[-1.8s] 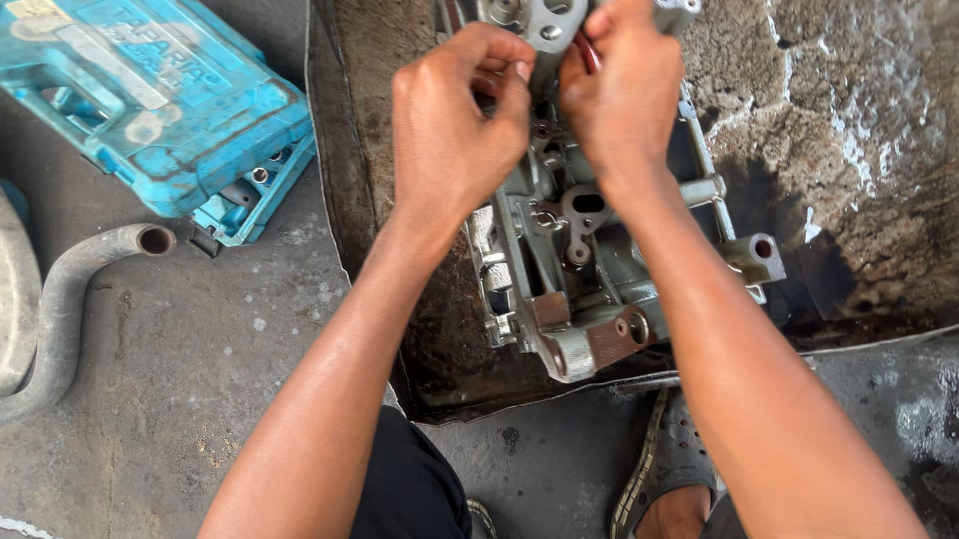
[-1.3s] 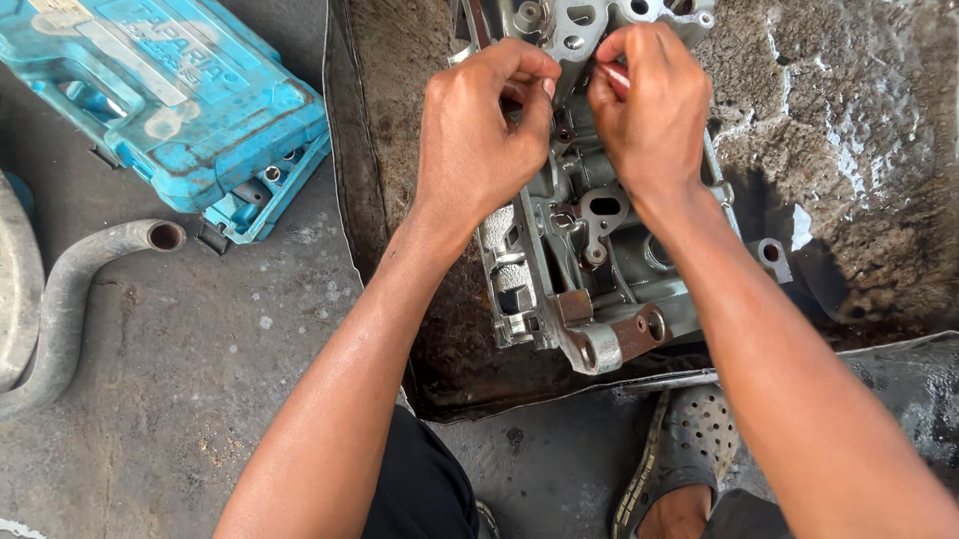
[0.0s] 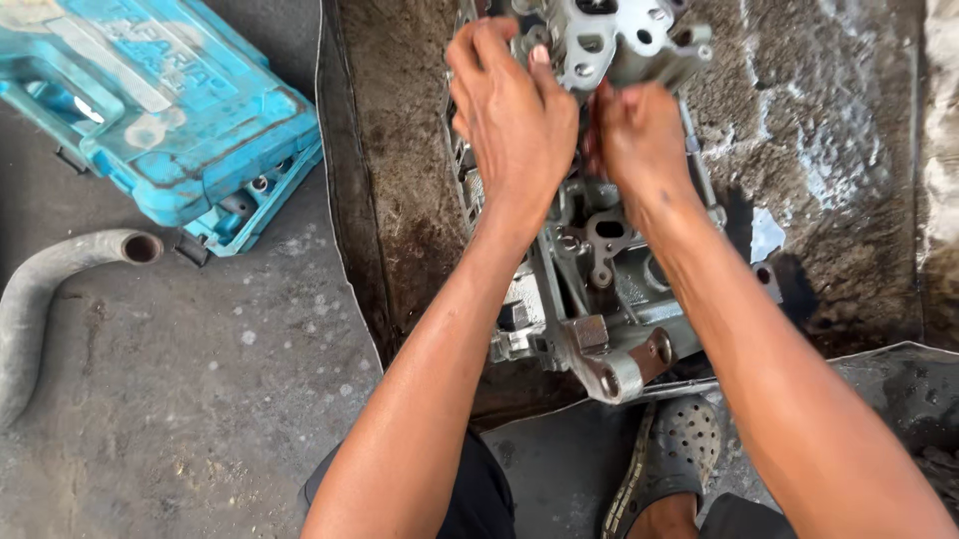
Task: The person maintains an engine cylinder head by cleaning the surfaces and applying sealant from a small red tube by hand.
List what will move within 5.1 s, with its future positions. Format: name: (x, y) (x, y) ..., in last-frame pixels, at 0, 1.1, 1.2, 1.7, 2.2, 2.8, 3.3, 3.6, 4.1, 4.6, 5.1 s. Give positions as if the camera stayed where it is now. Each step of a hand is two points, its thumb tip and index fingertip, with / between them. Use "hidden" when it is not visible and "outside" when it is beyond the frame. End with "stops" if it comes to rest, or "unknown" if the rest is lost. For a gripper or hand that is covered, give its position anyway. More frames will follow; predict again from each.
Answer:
red-backed piece of sandpaper: (598, 102) (602, 112) (603, 113) (622, 89) hidden hidden (606, 93) (610, 90) (608, 93) (597, 88) (597, 84)
left hand: (541, 59)/(508, 29) (552, 61)/(511, 33) (552, 57)/(514, 27) (555, 59)/(520, 34) (553, 59)/(521, 44) (555, 65)/(526, 50) (555, 66)/(527, 53) (554, 52)/(529, 47) (553, 46)/(530, 49) (545, 52)/(525, 58) (550, 59)/(522, 54)
right hand: (605, 92)/(595, 129) (603, 84)/(597, 93) (604, 88)/(597, 107) (610, 78)/(629, 76) (611, 98)/(602, 104) (605, 87)/(606, 81) (609, 77)/(604, 86) (634, 80)/(608, 84) (639, 69)/(603, 99) (613, 70)/(590, 97) (602, 82)/(595, 87)

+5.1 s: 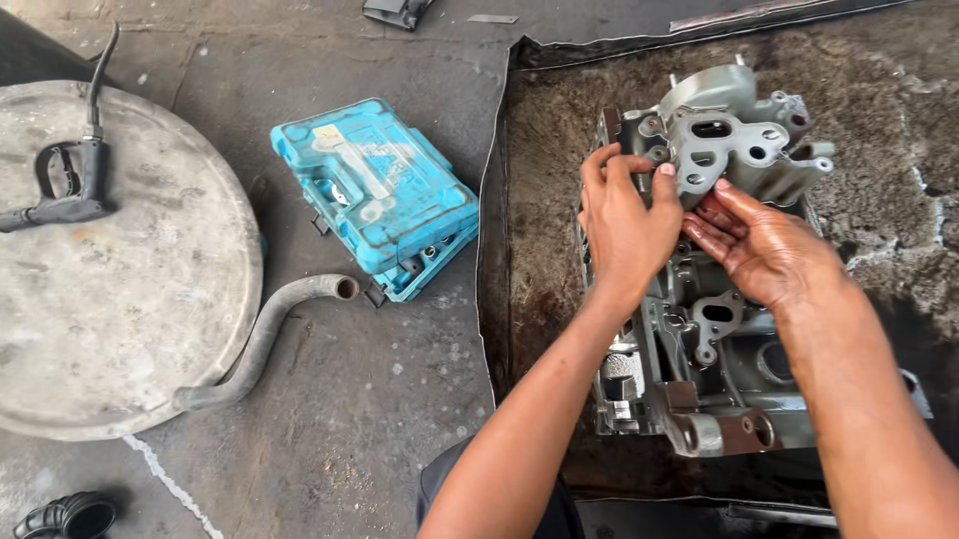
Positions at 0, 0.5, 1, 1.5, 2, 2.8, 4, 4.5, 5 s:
red-backed piece of sandpaper: (717, 188) (717, 184) hidden hidden hidden (735, 201) (729, 201) (742, 199) (727, 206)
left hand: (667, 172)/(644, 168) (667, 175)/(647, 169) (668, 177)/(646, 170) (674, 181)/(653, 172) (670, 180)/(625, 163) (672, 181)/(629, 168) (670, 186)/(630, 172) (673, 183)/(637, 162) (672, 186)/(636, 171)
right hand: (723, 186)/(716, 190) (718, 195)/(713, 191) (720, 180)/(721, 170) (717, 175)/(722, 173) (718, 175)/(720, 173) (723, 200)/(726, 193) (719, 202)/(725, 192) (727, 193)/(733, 182) (718, 204)/(719, 194)

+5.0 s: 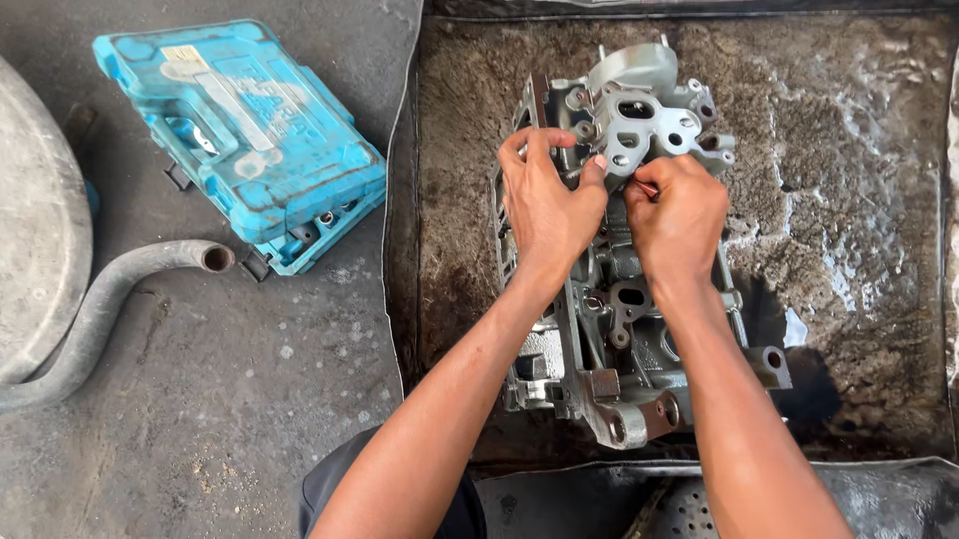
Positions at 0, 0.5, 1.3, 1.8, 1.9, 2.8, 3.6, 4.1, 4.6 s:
red-backed piece of sandpaper: (646, 187) (632, 184) (632, 186) (632, 187) hidden hidden (639, 181) (682, 203) (782, 259)
left hand: (598, 163)/(563, 144) (596, 161)/(568, 144) (598, 166)/(568, 147) (596, 164)/(570, 149) (596, 167)/(567, 152) (599, 166)/(574, 156) (600, 162)/(573, 157) (590, 165)/(564, 159) (615, 152)/(574, 110)
right hand: (637, 185)/(640, 175) (640, 208)/(638, 197) (633, 172)/(634, 171) (635, 199)/(637, 204) (634, 173)/(630, 171) (651, 176)/(648, 166) (650, 202)/(653, 191) (678, 211)/(689, 194) (826, 255)/(800, 246)

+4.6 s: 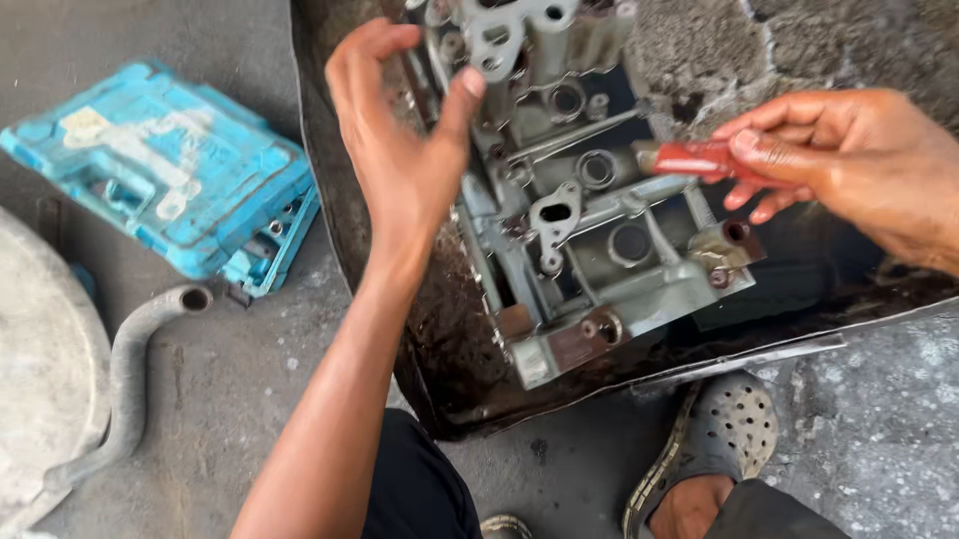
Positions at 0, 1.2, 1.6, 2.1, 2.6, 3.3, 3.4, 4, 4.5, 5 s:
red-backed piece of sandpaper: (701, 159) (559, 202) (576, 202) (593, 193) (581, 198) (534, 167) (535, 168) (547, 207) (555, 206) (561, 195)
left hand: (485, 84)/(425, 49) (548, 215)/(524, 167) (530, 203)/(512, 164) (547, 199)/(518, 184) (520, 223)/(537, 178) (473, 140)/(506, 159) (475, 137)/(507, 159) (535, 193)/(535, 177) (538, 211)/(541, 181) (552, 217)/(553, 168)
right hand: (740, 143)/(721, 140) (580, 247)/(577, 173) (614, 208)/(592, 194) (628, 149)/(601, 138) (608, 152)/(584, 151) (587, 167)/(571, 174) (597, 173)/(582, 153) (573, 210)/(568, 191) (581, 174)/(577, 168) (584, 164)/(574, 174)

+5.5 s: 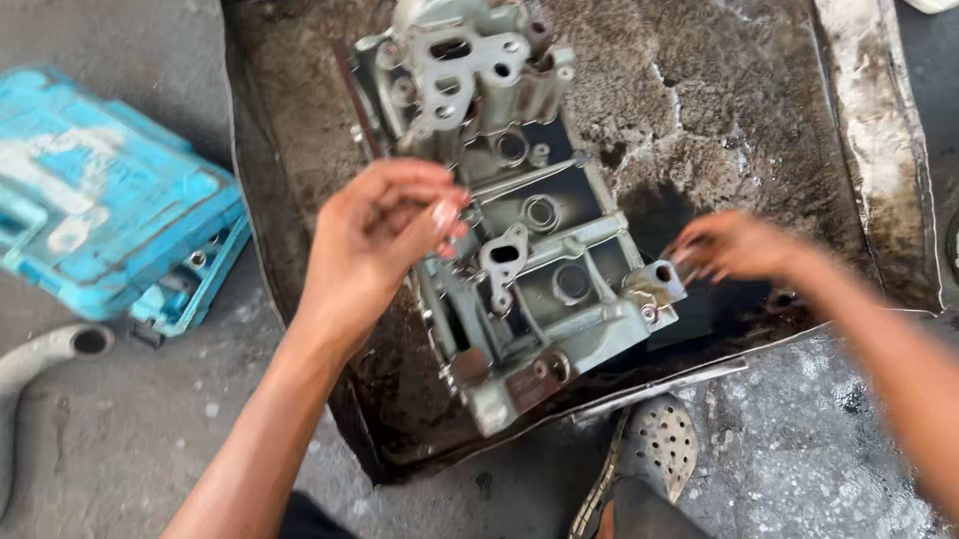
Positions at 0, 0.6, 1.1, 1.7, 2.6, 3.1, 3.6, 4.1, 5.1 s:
red-backed piece of sandpaper: (686, 262) hidden hidden (677, 232) (555, 192) (520, 196) (514, 204) (520, 234) (535, 229)
left hand: (444, 207)/(442, 175) (456, 234)/(453, 203) (465, 244)/(464, 212) (464, 227)/(459, 203) (542, 217)/(538, 183) (501, 186)/(507, 197) (497, 180)/(485, 184) (495, 224)/(482, 215) (474, 234)/(478, 218)
right hand: (691, 259)/(671, 251) (624, 309)/(622, 266) (635, 311)/(636, 256) (695, 221)/(696, 228) (565, 202)/(601, 140) (552, 224)/(546, 180) (529, 237)/(522, 201) (521, 244)/(508, 221) (518, 246)/(512, 218)

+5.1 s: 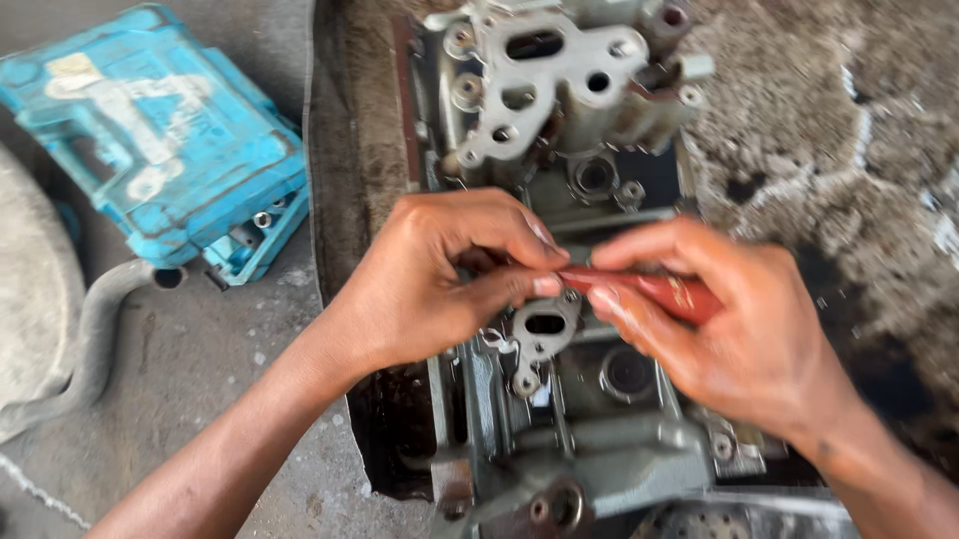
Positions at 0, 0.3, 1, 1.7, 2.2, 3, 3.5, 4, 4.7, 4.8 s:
red-backed piece of sandpaper: (637, 289) (644, 288) (618, 165) (590, 127) hidden hidden (622, 111) (602, 150) hidden hidden
left hand: (549, 281)/(559, 262) (556, 292)/(575, 262) (483, 127)/(481, 108) (388, 203)/(382, 195) (375, 219)/(370, 211) (355, 238)/(353, 234) (341, 232)/(342, 230) (560, 24)/(575, 7) (560, 50)/(560, 64) (589, 48)/(576, 67)
right hand: (609, 300)/(609, 260) (623, 300)/(627, 279) (631, 182)/(649, 174) (584, 153)/(608, 150) (605, 162)/(594, 109) (570, 123)/(590, 109) (579, 117)/(571, 123) (580, 176)/(583, 124) (618, 205)/(601, 125) (620, 210)/(605, 112)

